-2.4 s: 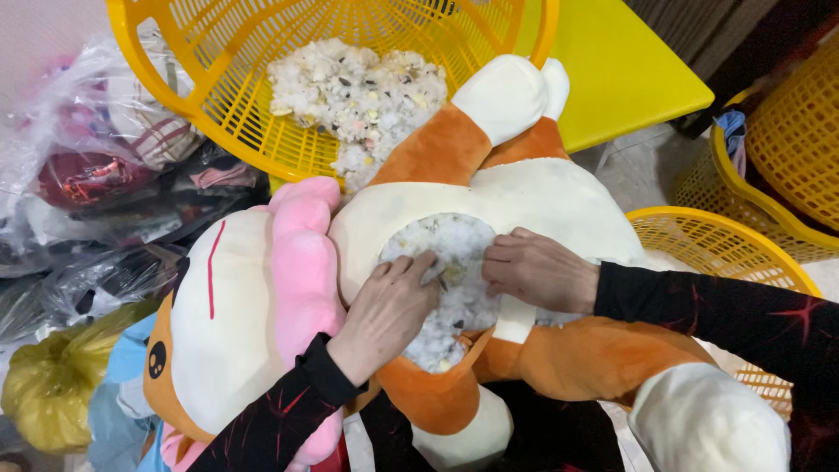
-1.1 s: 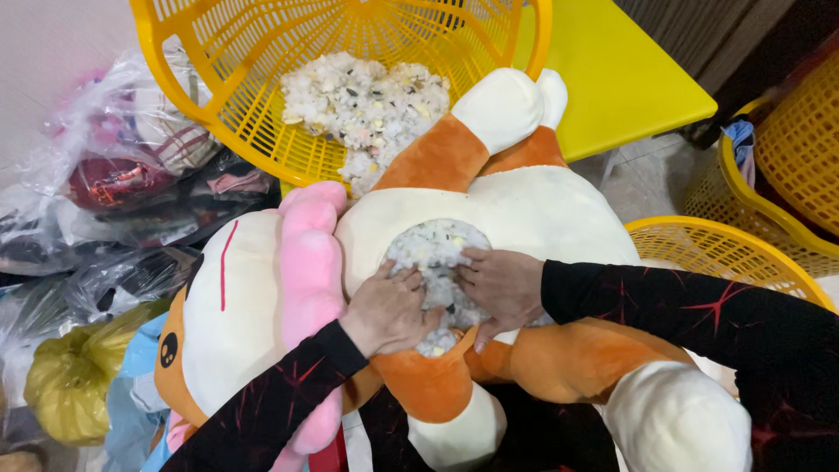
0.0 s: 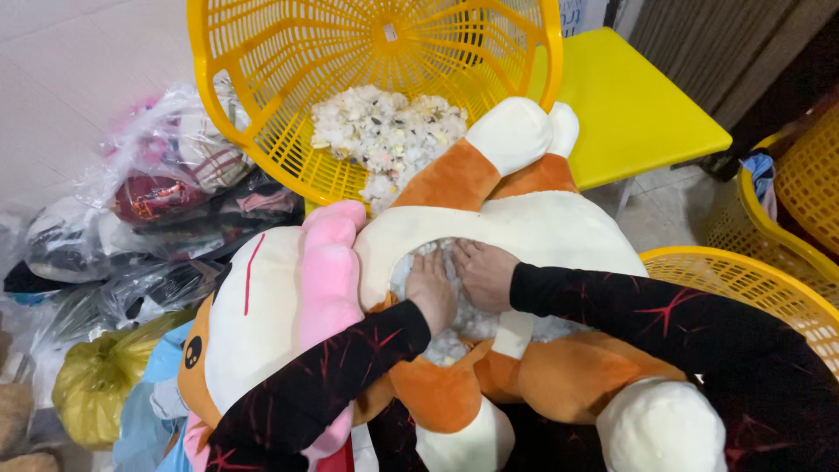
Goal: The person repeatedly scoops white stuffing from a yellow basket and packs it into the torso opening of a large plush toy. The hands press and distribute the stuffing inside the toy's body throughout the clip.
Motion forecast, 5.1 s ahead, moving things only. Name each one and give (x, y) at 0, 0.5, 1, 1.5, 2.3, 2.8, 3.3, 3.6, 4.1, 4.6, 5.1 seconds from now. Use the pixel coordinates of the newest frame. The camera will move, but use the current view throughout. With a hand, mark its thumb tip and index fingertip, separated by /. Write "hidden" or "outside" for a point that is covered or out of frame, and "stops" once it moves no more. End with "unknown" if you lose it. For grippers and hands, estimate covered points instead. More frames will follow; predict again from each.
orange and white plush toy: (439, 288) (437, 294) (423, 289) (425, 278) (427, 288) (427, 288) (427, 288) (424, 282) (438, 299) stops
clump of white stuffing: hidden hidden hidden hidden (388, 138) (380, 136) (348, 147) hidden hidden hidden hidden
left hand: (450, 293)/(441, 264) (430, 293)/(425, 286) (413, 247)/(404, 251) (424, 191)/(413, 189) (394, 143)/(383, 124) (374, 136)/(366, 122) (351, 141)/(337, 136) (429, 274)/(436, 236) (442, 317)/(429, 278) (404, 321)/(398, 318) (421, 328)/(432, 292)
right hand: (470, 285)/(460, 251) (488, 288)/(498, 278) (469, 226)/(475, 223) (431, 166)/(421, 147) (393, 120)/(402, 93) (390, 141)/(382, 121) (425, 129)/(422, 117) (455, 260)/(449, 245) (457, 306)/(454, 274) (497, 307)/(505, 305) (482, 302)/(475, 284)

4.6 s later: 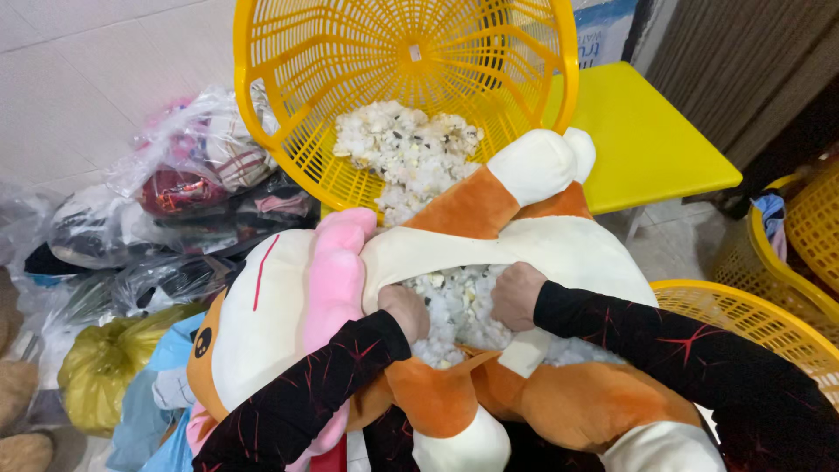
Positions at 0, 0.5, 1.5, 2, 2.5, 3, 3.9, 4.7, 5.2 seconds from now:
orange and white plush toy: (446, 302) (450, 297) (442, 290) (442, 283) (459, 297) (452, 293) (444, 294) stops
clump of white stuffing: hidden hidden hidden hidden hidden hidden hidden (430, 140) (482, 243)
left hand: (418, 318)/(411, 315) (438, 324)/(451, 290) (442, 324)/(453, 299) (447, 284)/(439, 240) (462, 305)/(467, 268) (455, 318)/(443, 277) (395, 150)/(394, 130) (400, 150)/(386, 138) (463, 245)/(466, 236)
right hand: (512, 310)/(519, 309) (500, 302)/(494, 285) (503, 328)/(486, 298) (467, 297)/(468, 242) (493, 303)/(495, 268) (476, 311)/(457, 273) (434, 159)/(425, 147) (434, 138)/(430, 130) (490, 245)/(483, 230)

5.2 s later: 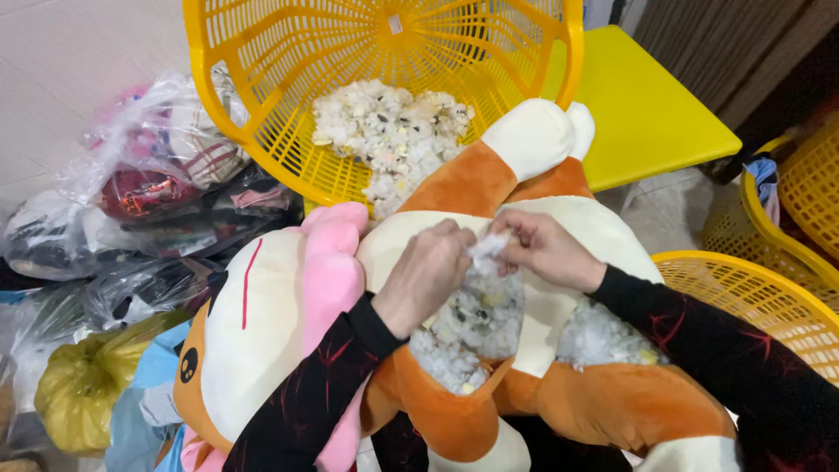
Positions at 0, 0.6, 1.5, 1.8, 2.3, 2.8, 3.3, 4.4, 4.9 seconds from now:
clump of white stuffing: (485, 252) (454, 277) hidden hidden hidden hidden hidden hidden hidden
clump of white stuffing: hidden hidden hidden hidden hidden hidden hidden (445, 154) (478, 284)
left hand: (465, 256)/(468, 245) (460, 360)/(452, 308) (459, 314)/(455, 273) (457, 305)/(450, 260) (438, 274)/(428, 241) (460, 331)/(464, 279) (473, 313)/(472, 314) (432, 173)/(413, 139) (457, 311)/(465, 306)
right hand: (493, 253)/(485, 238) (491, 354)/(476, 303) (497, 290)/(470, 261) (486, 290)/(454, 250) (483, 265)/(478, 232) (505, 305)/(481, 279) (464, 165)/(474, 162) (455, 152)/(446, 151) (500, 303)/(484, 281)

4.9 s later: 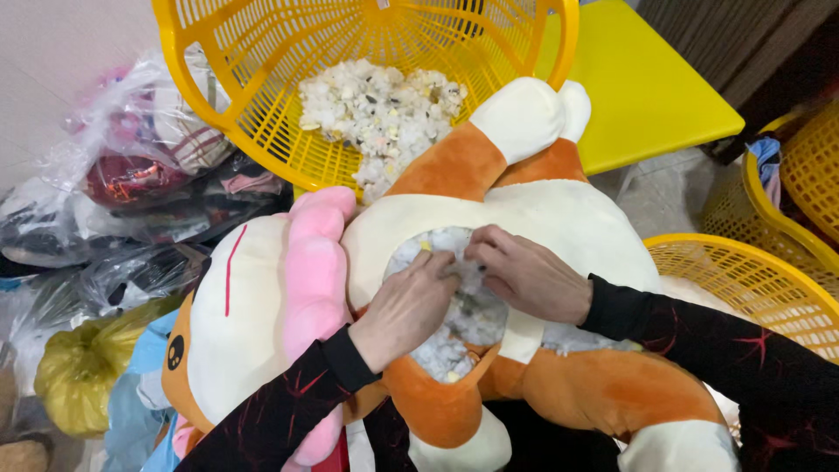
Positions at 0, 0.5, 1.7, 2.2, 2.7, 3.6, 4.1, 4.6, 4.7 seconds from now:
left hand: (441, 297)/(450, 291) (447, 365)/(402, 377) (432, 309)/(413, 261) (455, 246)/(448, 185) (452, 249)/(446, 197) (440, 235)/(443, 228) (435, 256)/(442, 232) (432, 259)/(414, 193) (436, 256)/(413, 193)
right hand: (487, 288)/(471, 265) (506, 401)/(518, 354) (462, 291)/(462, 259) (433, 133)/(435, 136) (406, 143)/(410, 142) (469, 240)/(463, 232) (474, 274)/(459, 235) (474, 261)/(484, 252) (479, 258)/(494, 257)

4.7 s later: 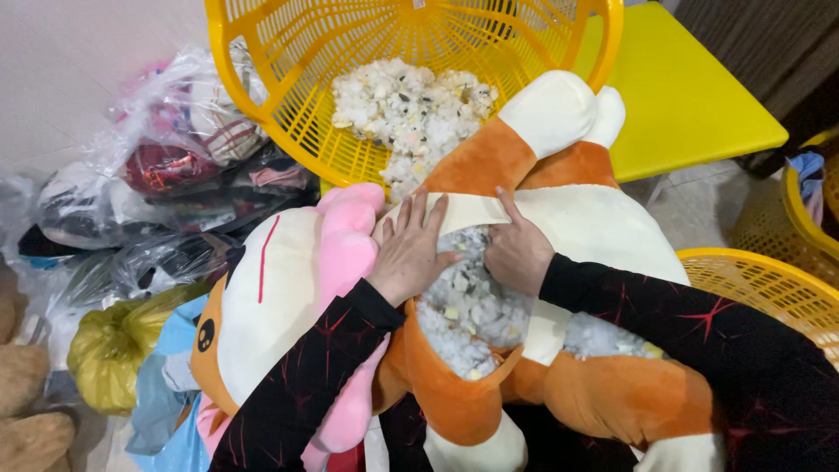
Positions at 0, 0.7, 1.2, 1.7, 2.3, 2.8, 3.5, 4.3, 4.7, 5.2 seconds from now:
clump of white stuffing: hidden hidden hidden (456, 170) (499, 312) hidden hidden hidden hidden hidden
left hand: (461, 258)/(441, 195) (420, 201)/(418, 202) (416, 212)/(415, 211) (437, 180)/(410, 135) (485, 341)/(496, 305) (474, 371)/(428, 364) (479, 325)/(475, 275) (481, 327)/(466, 320) (401, 132)/(404, 114) (423, 192)/(424, 189)
right hand: (503, 263)/(517, 262) (431, 131)/(430, 122) (422, 161)/(424, 157) (455, 174)/(444, 173) (510, 315)/(494, 293) (538, 392)/(551, 359) (511, 310)/(483, 259) (519, 292)/(523, 284) (457, 131)/(464, 119) (464, 164)/(462, 144)

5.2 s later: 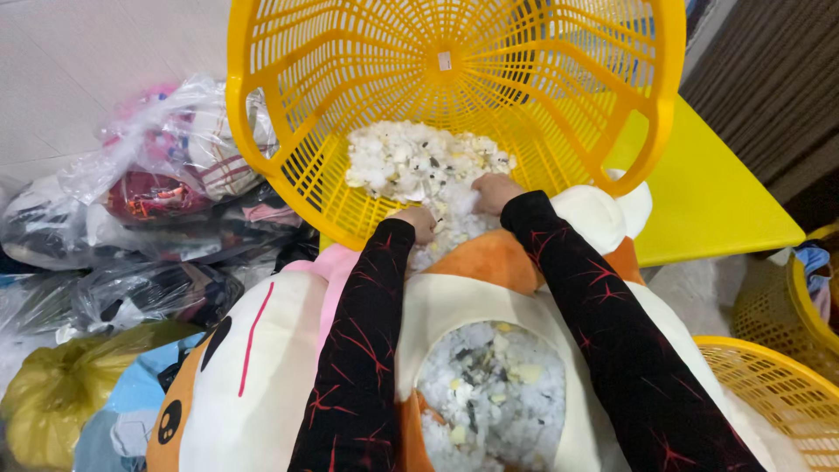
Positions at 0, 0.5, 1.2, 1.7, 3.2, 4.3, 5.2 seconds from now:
orange and white plush toy: (472, 367) (472, 367) (462, 376) (465, 377) (464, 387) stops
clump of white stuffing: (459, 198) (477, 159) (496, 380) hidden hidden hidden hidden
clump of white stuffing: hidden hidden hidden hidden (441, 217) (499, 232) (497, 375)
left hand: (428, 239)/(429, 234) (477, 185)/(456, 131) (469, 408)/(478, 360) (476, 426)/(469, 363) (446, 245)/(443, 228) (459, 261)/(465, 238) (483, 370)/(487, 326)
right hand: (475, 214)/(474, 191) (486, 179)/(493, 140) (523, 426)/(510, 378) (511, 468)/(499, 382) (448, 221)/(442, 214) (541, 229)/(532, 218) (564, 442)/(566, 367)

